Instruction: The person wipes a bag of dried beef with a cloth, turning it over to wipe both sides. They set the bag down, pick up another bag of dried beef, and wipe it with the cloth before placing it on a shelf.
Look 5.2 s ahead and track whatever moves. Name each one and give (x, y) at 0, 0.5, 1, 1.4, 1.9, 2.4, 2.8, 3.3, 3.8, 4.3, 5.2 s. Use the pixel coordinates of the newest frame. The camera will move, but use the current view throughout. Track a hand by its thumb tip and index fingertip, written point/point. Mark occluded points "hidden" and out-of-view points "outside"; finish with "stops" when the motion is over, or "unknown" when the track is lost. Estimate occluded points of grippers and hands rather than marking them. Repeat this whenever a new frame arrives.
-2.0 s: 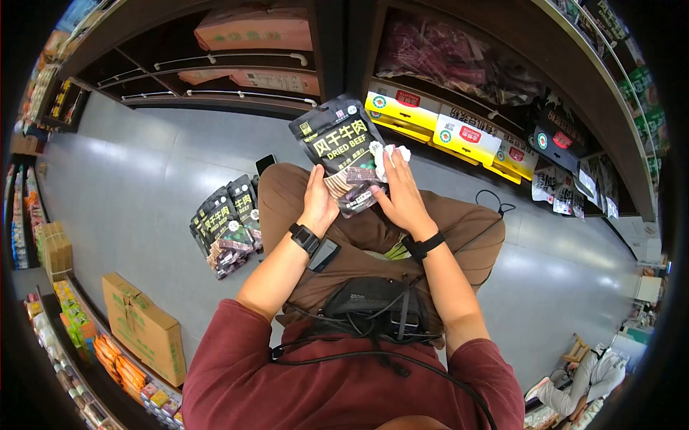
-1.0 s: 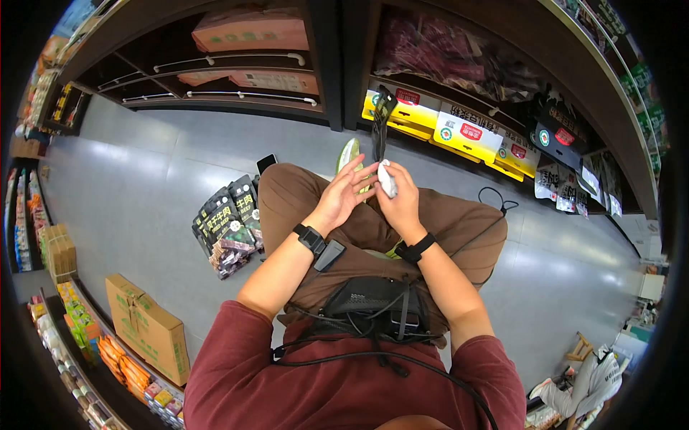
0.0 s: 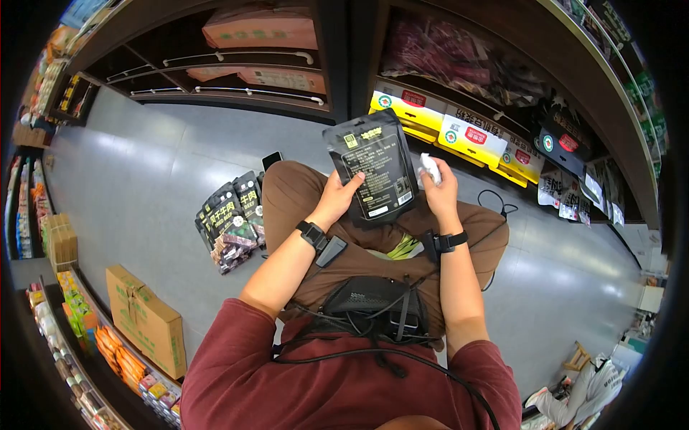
black dried beef bag: (372, 168) (384, 172) (384, 174) (377, 168) (372, 163) (372, 164) (373, 164) (370, 160) (367, 164) (363, 163) (359, 164)
white wiping cloth: (430, 169) (367, 168) (368, 166) (371, 169) (368, 171) (367, 170) (367, 173) (367, 173) (387, 164) stops
left hand: (363, 176)/(362, 163) (374, 196)/(371, 159) (374, 196)/(368, 157) (369, 190)/(363, 158) (367, 185)/(370, 166) (365, 190)/(368, 166) (348, 169)/(366, 167) (342, 163)/(364, 163) (337, 162)/(359, 160) (335, 161)/(357, 159) (328, 160)/(350, 158)
right hand: (419, 174)/(423, 162) (356, 213)/(364, 168) (357, 206)/(366, 162) (358, 212)/(366, 168) (358, 214)/(362, 172) (355, 213)/(359, 171) (353, 219)/(351, 178) (358, 213)/(363, 171) (367, 202)/(383, 159) (364, 208)/(377, 164) (366, 207)/(383, 161)

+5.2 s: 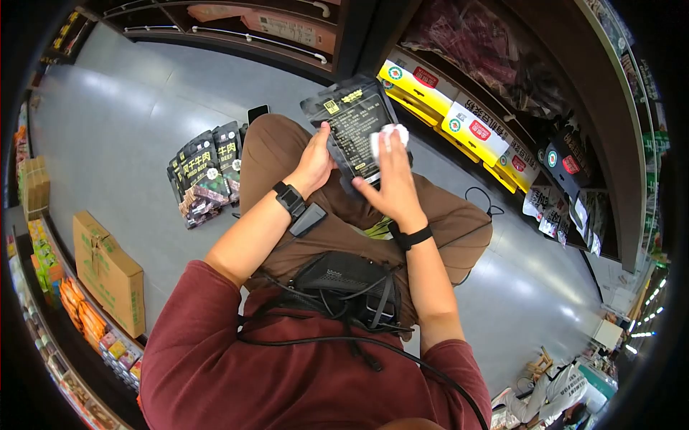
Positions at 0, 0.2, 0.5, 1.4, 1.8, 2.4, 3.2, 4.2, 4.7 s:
black dried beef bag: (356, 131) (359, 123) (355, 130) (375, 137) (362, 128) (355, 121) (350, 109) (363, 121) (371, 114)
white wiping cloth: (389, 140) (361, 148) (384, 142) (385, 151) (392, 148) (370, 151) (388, 137) (422, 157) (429, 153)
left hand: (324, 121)/(347, 123) (323, 119)/(347, 120) (321, 119)/(343, 119) (343, 135)/(364, 141) (335, 129)/(355, 134) (326, 125)/(353, 134) (336, 123)/(359, 125) (346, 130)/(350, 123) (356, 143)/(332, 112)
right hand: (357, 180)/(385, 134) (343, 192)/(354, 146) (355, 183)/(376, 137) (349, 196)/(372, 149) (353, 184)/(382, 144) (342, 195)/(363, 149) (351, 176)/(376, 133) (411, 151)/(412, 140) (415, 151)/(418, 141)

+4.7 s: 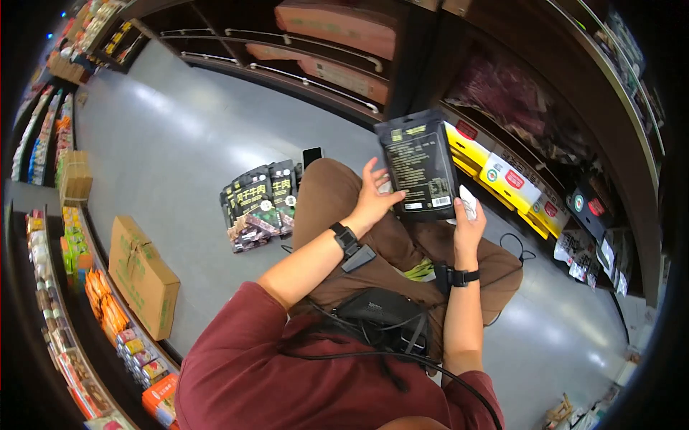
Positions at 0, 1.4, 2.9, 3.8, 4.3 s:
black dried beef bag: (419, 167) (251, 203) stops
white wiping cloth: (467, 202) (432, 205) (434, 207) hidden hidden
left hand: (404, 192)/(383, 162) (237, 214)/(236, 206) (263, 217)/(245, 198) (315, 189)/(309, 156) (347, 216)/(353, 181)
right hand: (455, 200)/(458, 191) (429, 202)/(430, 197) (430, 204)/(431, 198) unknown

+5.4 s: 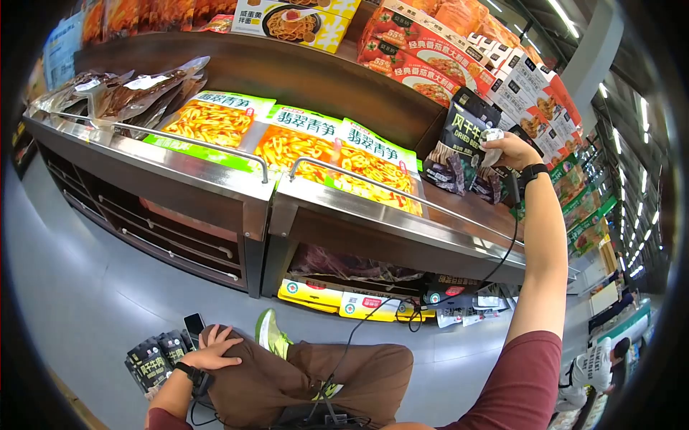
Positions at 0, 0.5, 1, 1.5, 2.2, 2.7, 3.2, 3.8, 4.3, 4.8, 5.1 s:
white wiping cloth: (493, 146) (566, 137) (375, 352) (309, 351) (293, 351) (297, 340) (303, 339) (291, 350) (293, 350) (293, 350) (304, 341)
black dried beef bag: (461, 141) (530, 108) (329, 352) (276, 355) (279, 358) stops
right hand: (485, 143)/(484, 139) (556, 133)/(559, 123) (356, 358)/(364, 351) (298, 357)/(303, 350) (288, 362)/(301, 339) (297, 356)/(294, 338) (292, 359)/(300, 335) (284, 377)/(290, 347) (282, 377)/(288, 348) (279, 379)/(288, 347) (286, 366)/(298, 338)

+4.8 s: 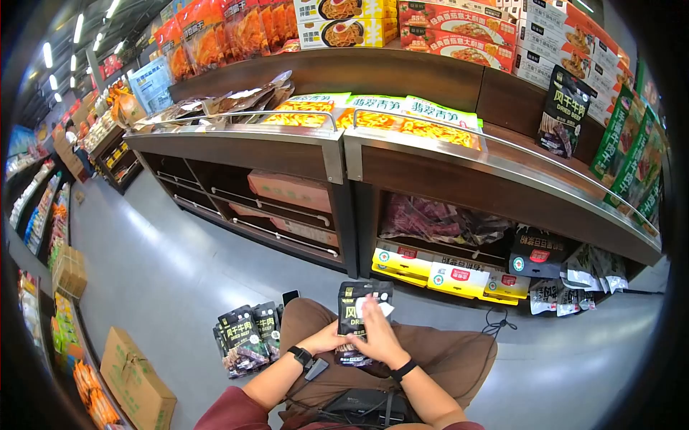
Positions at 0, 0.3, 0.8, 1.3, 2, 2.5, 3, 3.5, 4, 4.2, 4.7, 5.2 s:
white wiping cloth: (371, 306) (384, 301) (386, 300) (386, 301) (373, 310) (365, 317) (358, 321) (351, 324) (350, 325) (370, 309) (374, 304) (351, 306)
right hand: (352, 335)/(367, 303) (362, 325)/(379, 298) (365, 324)/(381, 298) (365, 324)/(380, 300) (367, 322)/(375, 305) (366, 325)/(368, 313) (360, 329)/(361, 316) (358, 331)/(356, 319) (356, 333)/(353, 320) (369, 320)/(369, 307) (375, 316)/(374, 303) (357, 318)/(352, 304)

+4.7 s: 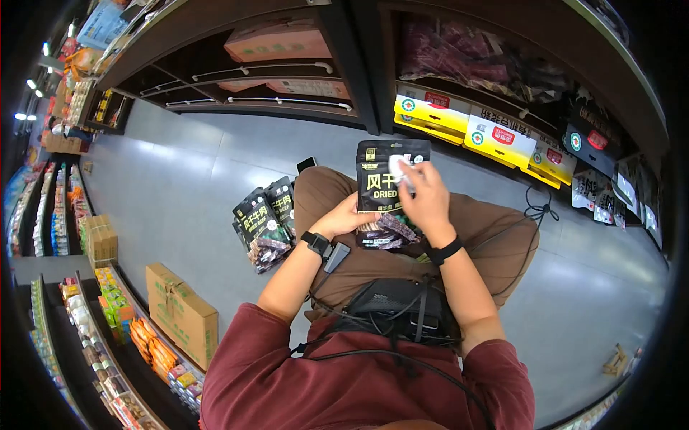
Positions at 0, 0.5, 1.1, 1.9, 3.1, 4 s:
white wiping cloth: (401, 169) (371, 172) (408, 168) (374, 189) (418, 164) (404, 170)
left hand: (380, 217)/(386, 196) (379, 219)/(384, 200) (378, 215)/(384, 193) (368, 197)/(380, 196) (361, 183)/(375, 184) unknown
right hand: (403, 184)/(400, 167) (380, 189)/(372, 169) (411, 181)/(407, 164) (380, 203)/(371, 187) (422, 175)/(419, 159) (407, 188)/(401, 174)

